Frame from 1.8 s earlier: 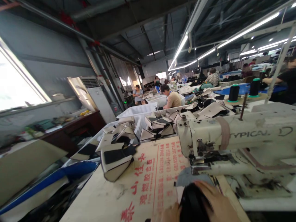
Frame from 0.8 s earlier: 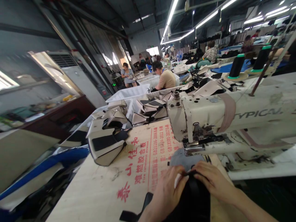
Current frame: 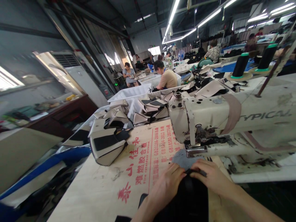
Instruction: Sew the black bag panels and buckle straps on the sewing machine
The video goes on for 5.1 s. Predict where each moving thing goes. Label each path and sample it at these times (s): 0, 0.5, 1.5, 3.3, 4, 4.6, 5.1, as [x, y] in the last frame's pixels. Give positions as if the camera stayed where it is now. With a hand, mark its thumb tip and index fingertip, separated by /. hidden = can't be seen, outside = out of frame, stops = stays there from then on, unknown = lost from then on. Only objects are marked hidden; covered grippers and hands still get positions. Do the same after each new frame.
black and beige bag panel assembly with buckle straps: [189, 199] [186, 203] [184, 200] [170, 158] [151, 154] [152, 150] [152, 149]
left hand: [184, 175]/[189, 176] [183, 170]/[186, 173] [166, 156]/[168, 169] unknown
right hand: [192, 175]/[189, 173] [189, 173]/[181, 169] [191, 168]/[188, 171] [189, 153]/[184, 152] [188, 156]/[185, 152] stops

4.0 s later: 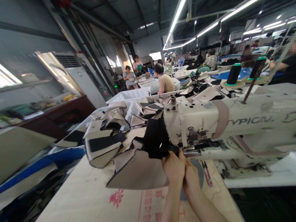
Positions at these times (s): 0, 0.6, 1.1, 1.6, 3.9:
black and beige bag panel assembly with buckle straps: [146, 157] [147, 153] [147, 152] [146, 147] [147, 148]
right hand: [182, 160]/[179, 156] [182, 157]/[179, 155] [181, 158]/[178, 156] [180, 156]/[177, 155] [293, 165]/outside

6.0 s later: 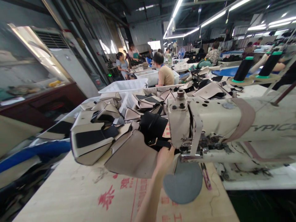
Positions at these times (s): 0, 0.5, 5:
black and beige bag panel assembly with buckle straps: hidden [141, 147] [111, 187]
pink thread snips: [206, 176] hidden [180, 164]

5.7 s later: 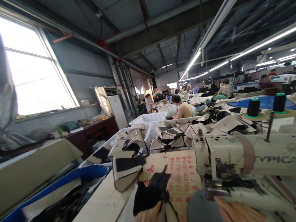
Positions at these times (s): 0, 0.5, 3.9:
black and beige bag panel assembly with buckle straps: [150, 199] [172, 191] hidden
left hand: [159, 213]/[165, 204] [174, 191]/[181, 178] unknown
right hand: [217, 208]/[210, 198] [205, 184]/[202, 179] unknown

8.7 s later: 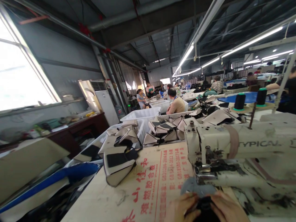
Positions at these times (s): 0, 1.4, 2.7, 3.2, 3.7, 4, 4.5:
black and beige bag panel assembly with buckle straps: [204, 211] outside [202, 213] [197, 195] [187, 208] [179, 214] [177, 207]
left hand: [200, 216]/[203, 200] [200, 193]/[206, 195] [193, 168]/[192, 176] unknown
right hand: [213, 205]/[206, 200] [212, 196]/[209, 193] [206, 183]/[198, 185] [204, 176]/[198, 177] [200, 175]/[197, 175] [202, 177]/[198, 177] [201, 176]/[197, 174]

